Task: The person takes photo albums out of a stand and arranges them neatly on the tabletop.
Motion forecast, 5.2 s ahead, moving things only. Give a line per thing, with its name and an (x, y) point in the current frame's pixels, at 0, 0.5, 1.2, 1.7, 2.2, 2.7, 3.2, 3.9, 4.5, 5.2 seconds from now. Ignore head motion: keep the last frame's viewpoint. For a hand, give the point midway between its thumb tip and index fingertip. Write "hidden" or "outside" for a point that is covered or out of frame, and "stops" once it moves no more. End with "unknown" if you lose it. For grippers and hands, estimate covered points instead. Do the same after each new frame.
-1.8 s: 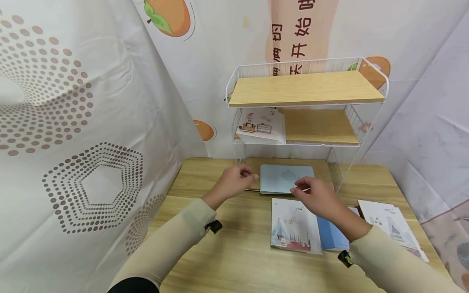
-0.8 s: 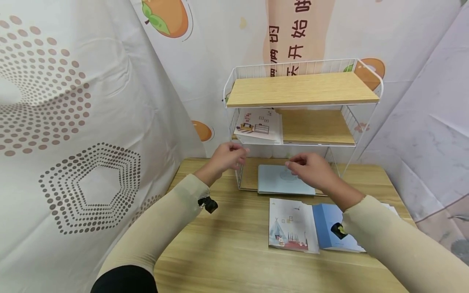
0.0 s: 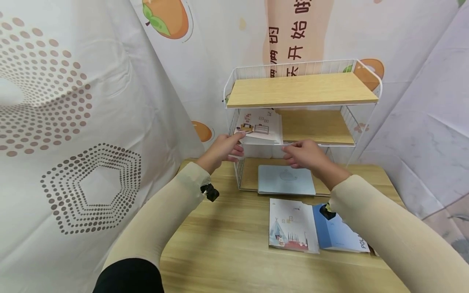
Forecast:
stack of white illustrated photo albums: (259, 125) (259, 125) (259, 125) (260, 125) (261, 128) (261, 130) (261, 132) (262, 134) (262, 137) (260, 142)
left hand: (240, 137) (242, 135) (243, 135) (243, 136) (244, 139) (244, 141) (244, 137) (245, 141) (245, 145) (241, 155)
right hand: (284, 148) (279, 142) (277, 140) (277, 142) (278, 145) (279, 148) (279, 144) (279, 148) (279, 155) (278, 164)

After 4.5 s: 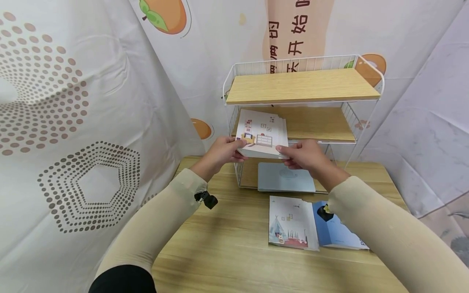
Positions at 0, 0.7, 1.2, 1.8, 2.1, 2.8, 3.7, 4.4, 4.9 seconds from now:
stack of white illustrated photo albums: (262, 134) (259, 140) (258, 146) (256, 160) (256, 164) (250, 186) (244, 203) (245, 209) (244, 210)
left hand: (245, 143) (241, 153) (239, 162) (237, 176) (236, 182) (230, 203) (226, 219) stops
right hand: (279, 153) (278, 162) (279, 168) (278, 183) (277, 189) (268, 210) (260, 227) (258, 234) (259, 235)

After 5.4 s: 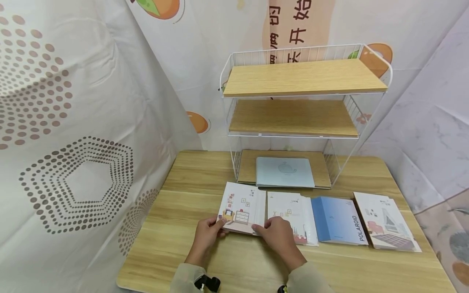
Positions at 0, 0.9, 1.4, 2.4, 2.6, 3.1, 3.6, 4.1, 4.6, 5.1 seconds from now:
stack of white illustrated photo albums: (243, 208) (242, 210) (244, 212) (247, 214) (248, 214) stops
left hand: (222, 221) (223, 223) (227, 225) (231, 229) (231, 231) (230, 224) (228, 214) (231, 209) (242, 202) (250, 195)
right hand: (257, 234) (261, 233) (266, 231) (272, 232) (274, 232) (278, 232) (283, 231) (290, 224) (295, 219) (301, 209)

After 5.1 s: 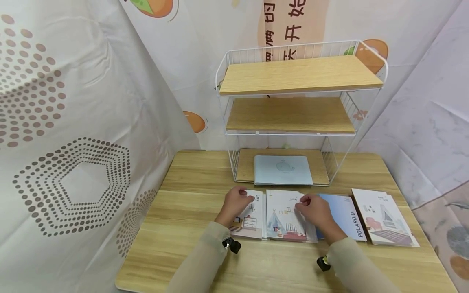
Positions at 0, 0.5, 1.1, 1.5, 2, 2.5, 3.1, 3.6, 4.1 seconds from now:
left hand: (248, 194) (252, 186) (256, 186) (258, 183) (256, 182) (256, 181) (256, 183) (254, 180) (255, 180)
right hand: (299, 207) (303, 194) (309, 188) (310, 186) stops

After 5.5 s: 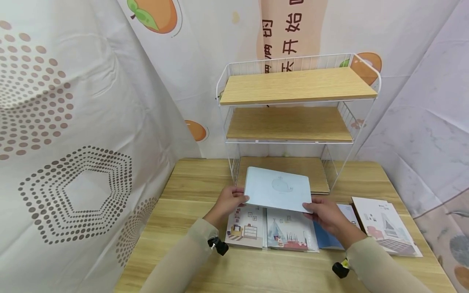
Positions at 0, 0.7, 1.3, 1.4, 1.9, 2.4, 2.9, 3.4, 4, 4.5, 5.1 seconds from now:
stack of pale blue whale photo albums: (278, 190) (271, 195) (261, 202) (260, 202) (247, 204) (233, 208) (222, 210) (212, 212) (202, 215) (199, 216) (198, 215)
left hand: (246, 195) (237, 203) (226, 209) (224, 210) (212, 212) (199, 216) (187, 218) (177, 220) (167, 224) stops
right hand: (302, 205) (296, 210) (286, 215) (284, 216) (271, 219) (256, 223) (242, 225) (230, 228) (220, 230) (216, 231) (215, 231)

